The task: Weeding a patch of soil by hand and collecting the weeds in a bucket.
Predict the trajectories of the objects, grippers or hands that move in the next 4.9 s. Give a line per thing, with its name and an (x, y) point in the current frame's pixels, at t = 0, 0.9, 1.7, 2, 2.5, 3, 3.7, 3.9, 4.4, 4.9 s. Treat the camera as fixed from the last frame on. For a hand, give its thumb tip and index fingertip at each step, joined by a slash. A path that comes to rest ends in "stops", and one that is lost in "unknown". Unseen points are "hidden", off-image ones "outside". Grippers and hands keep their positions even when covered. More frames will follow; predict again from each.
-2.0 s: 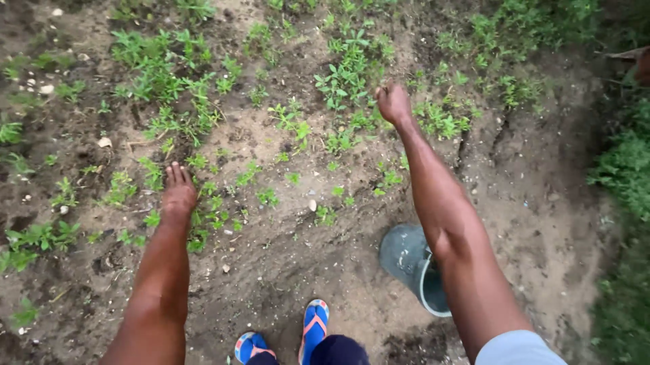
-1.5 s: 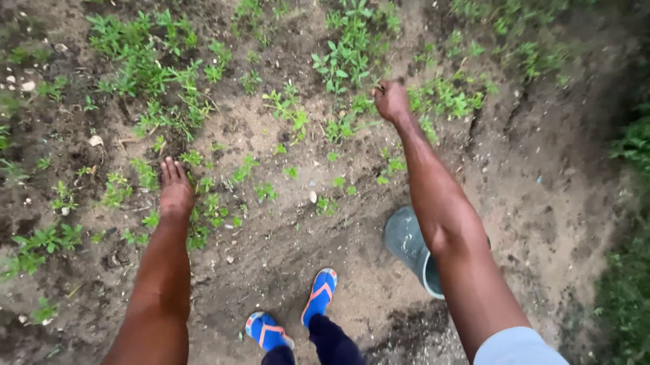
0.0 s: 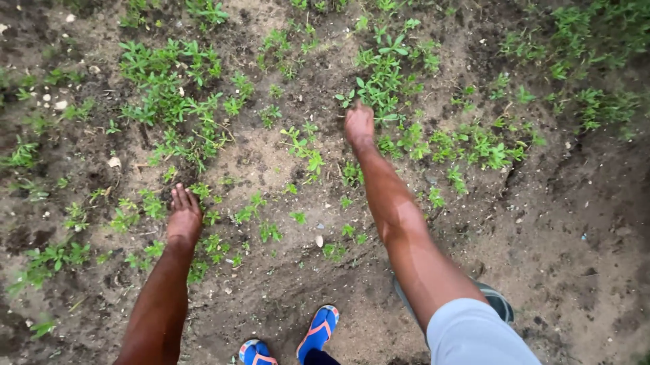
bunch of green weeds: hidden hidden hidden hidden hidden hidden (378, 7) (330, 50) (345, 80) (336, 91)
left hand: (189, 209)/(186, 187) (188, 203)/(186, 178) (193, 196)/(189, 178) (175, 182)/(163, 153) (156, 160)/(145, 140) (146, 169)/(147, 169) (124, 188)/(114, 137) (121, 193)/(111, 141) (117, 188)/(108, 142) (116, 180)/(108, 136)
right hand: (351, 117)/(352, 120) (367, 108)/(364, 109) (370, 101)/(371, 104) (368, 67)/(371, 72) (355, 45)/(363, 45) (350, 48)/(355, 54) (373, 13)/(367, 6) (338, 50)/(329, 40) (348, 84)/(347, 86) (331, 95)/(340, 97)

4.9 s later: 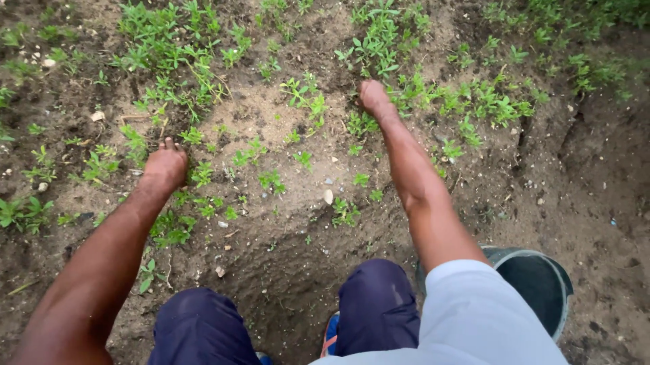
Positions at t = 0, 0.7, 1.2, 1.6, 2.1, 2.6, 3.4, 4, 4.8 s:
bunch of green weeds: (361, 93) (365, 89) (366, 72) (368, 56) (357, 65) (338, 52) (331, 52) (318, 64) (352, 45)
left hand: (182, 181)/(176, 144) (184, 158)/(183, 135) (183, 172)/(175, 137) (186, 169)/(180, 136) (248, 122)/(237, 86) (263, 142)/(237, 90) (262, 144)/(236, 90) stops
right hand: (357, 97)/(364, 98) (368, 96)/(371, 92) (365, 79)/(361, 79) (370, 64)/(374, 60) (353, 70)/(366, 66) (342, 45)/(344, 50) (336, 58)/(341, 57) (329, 59)/(329, 59) (360, 38)/(360, 41)

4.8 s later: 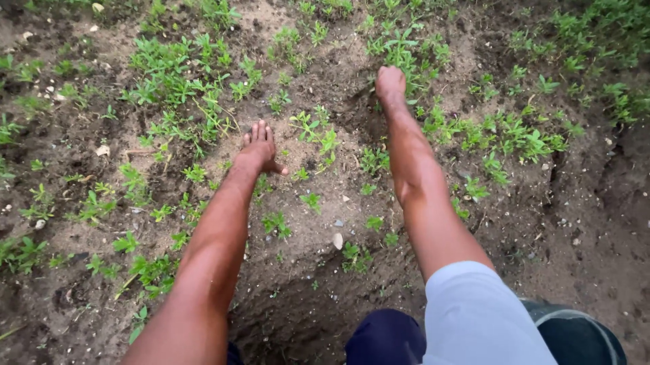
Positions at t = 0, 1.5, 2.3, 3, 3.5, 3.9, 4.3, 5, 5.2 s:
bunch of green weeds: (376, 83) (393, 72) (384, 86) (388, 79) (384, 84) (384, 84) (382, 58) (365, 108) (393, 115)
right hand: (383, 77)/(383, 79) (392, 65)/(395, 64) (395, 92)/(399, 88) (404, 76)/(400, 79) (397, 82)/(399, 79) (394, 85)/(398, 82) (397, 66)/(389, 61) (364, 120)/(361, 114) (387, 120)/(383, 116)

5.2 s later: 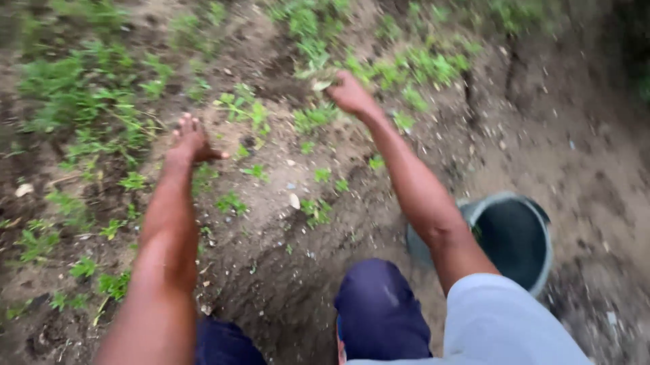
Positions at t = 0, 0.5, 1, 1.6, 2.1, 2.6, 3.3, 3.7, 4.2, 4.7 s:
bunch of green weeds: (320, 81) (547, 166) hidden hidden hidden hidden hidden hidden hidden hidden
left hand: (229, 158)/(193, 117) (223, 163)/(185, 124) (222, 167)/(187, 130) (219, 168)/(184, 130) (217, 169)/(181, 133) (217, 169)/(182, 133) (218, 169)/(183, 132) (216, 169)/(181, 131) (217, 170)/(182, 131) (213, 165)/(178, 126)
right hand: (316, 88)/(312, 84) (520, 169)/(535, 162) (465, 192)/(473, 189) (317, 130)/(320, 125) (320, 127)/(321, 124) (319, 131)/(315, 129) (333, 107)/(335, 106) (335, 100)/(335, 96) (336, 102)/(340, 97) (337, 94)/(337, 98)

